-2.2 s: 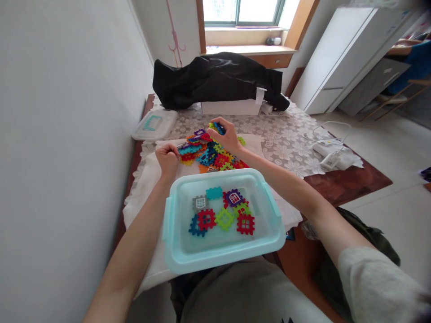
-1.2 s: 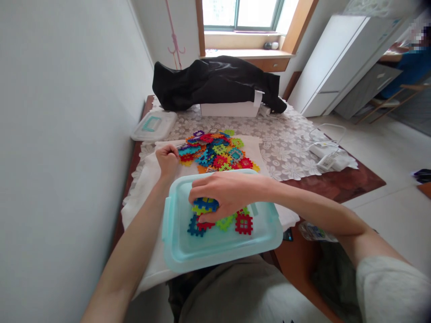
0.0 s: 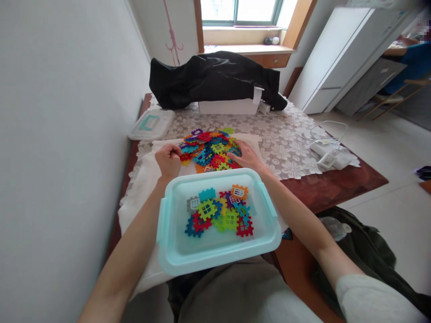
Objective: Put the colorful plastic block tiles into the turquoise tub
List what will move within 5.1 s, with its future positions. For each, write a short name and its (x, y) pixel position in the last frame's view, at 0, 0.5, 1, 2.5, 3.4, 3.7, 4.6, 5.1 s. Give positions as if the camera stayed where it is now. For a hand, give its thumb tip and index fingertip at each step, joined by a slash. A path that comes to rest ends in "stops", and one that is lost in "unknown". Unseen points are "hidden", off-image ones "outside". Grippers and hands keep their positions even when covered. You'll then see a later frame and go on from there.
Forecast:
bunch of teal and purple tiles: (189, 149) (189, 149) (186, 147) (214, 185) (214, 210) stops
left hand: (178, 153)/(181, 153) (196, 153)/(187, 143) (190, 148)/(187, 145) (221, 195)/(223, 174) (197, 140)/(193, 135) (200, 152)/(192, 139) (200, 154)/(196, 148) (204, 159)/(199, 154)
right hand: (227, 153)/(230, 142) (232, 149)/(233, 141) (231, 149)/(232, 142) (229, 151)/(232, 141) (235, 151)/(234, 147) (234, 151)/(233, 142) (230, 151)/(232, 145) (233, 151)/(235, 149)

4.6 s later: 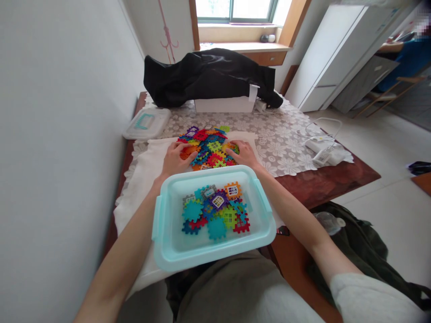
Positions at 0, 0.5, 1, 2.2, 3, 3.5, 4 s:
left hand: (196, 153)/(192, 147) (200, 158)/(196, 152) (199, 159)/(193, 155) (193, 154)/(191, 148) (189, 150)/(185, 151) (180, 144)/(177, 152) (174, 138)/(180, 151)

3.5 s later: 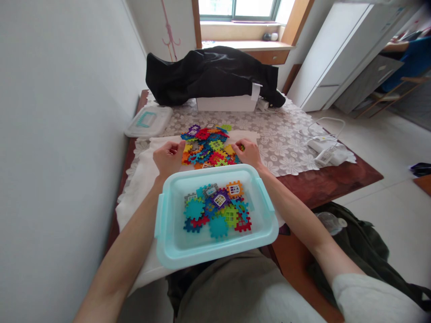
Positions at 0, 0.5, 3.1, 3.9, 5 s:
left hand: (182, 142)/(179, 150) (176, 136)/(182, 149) (179, 149)/(187, 148) (191, 161)/(187, 151) (186, 161)/(186, 156)
right hand: (232, 145)/(234, 149) (231, 145)/(233, 150) (231, 145)/(232, 149) (231, 146)/(231, 149) (237, 166)/(231, 160)

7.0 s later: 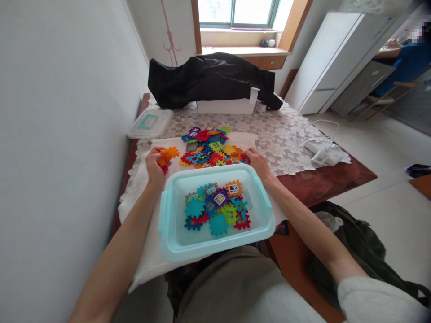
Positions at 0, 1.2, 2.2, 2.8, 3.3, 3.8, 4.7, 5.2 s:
bunch of orange, yellow and red tiles: (166, 158) (186, 181) (204, 207) stops
bunch of teal, green and red tiles: hidden (242, 160) (248, 157) (248, 159) (243, 162) (243, 162) (252, 153) (248, 154)
left hand: (162, 150)/(163, 152) (189, 176)/(188, 179) (210, 181)/(212, 179) (197, 166)/(197, 158) (197, 173)/(202, 164) (198, 175)/(204, 164) (198, 175)/(203, 166) (197, 171)/(202, 160)
right hand: (238, 160)/(239, 158) (238, 162)/(238, 157) (245, 157)/(242, 154) (244, 159)/(241, 157) (238, 167)/(235, 164) (239, 167)/(237, 165) (247, 149)/(247, 149) (239, 149)/(236, 147)

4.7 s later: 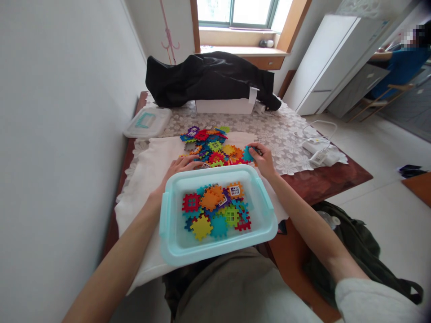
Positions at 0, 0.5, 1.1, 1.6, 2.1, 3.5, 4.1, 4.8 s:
bunch of teal, green and red tiles: (251, 153) (248, 154) (222, 208) (226, 219) stops
left hand: (197, 175)/(202, 166) (196, 171)/(201, 160) (198, 178)/(201, 160) (196, 174)/(201, 161) (192, 163)/(194, 162) (191, 171)/(196, 162) stops
right hand: (247, 149)/(246, 149) (240, 149)/(236, 147) (211, 218)/(194, 198) (242, 154)/(233, 151) (234, 174)/(224, 161) (222, 163)/(223, 154) (238, 157)/(235, 155) (245, 178)/(236, 169)

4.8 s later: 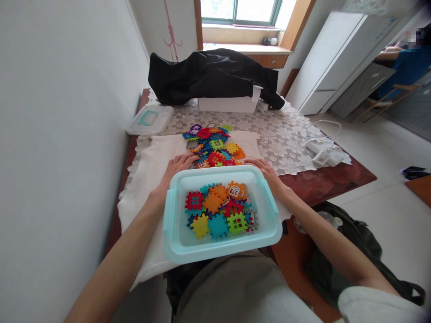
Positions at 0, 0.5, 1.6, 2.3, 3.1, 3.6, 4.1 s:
bunch of yellow and red tiles: hidden hidden hidden hidden (238, 162) (241, 161) (259, 150)
right hand: (247, 177)/(239, 167) (242, 172)/(234, 163) (243, 168)/(234, 155) (243, 174)/(240, 173) (244, 172)/(240, 169) (246, 171)/(238, 163) (251, 153)/(250, 147)

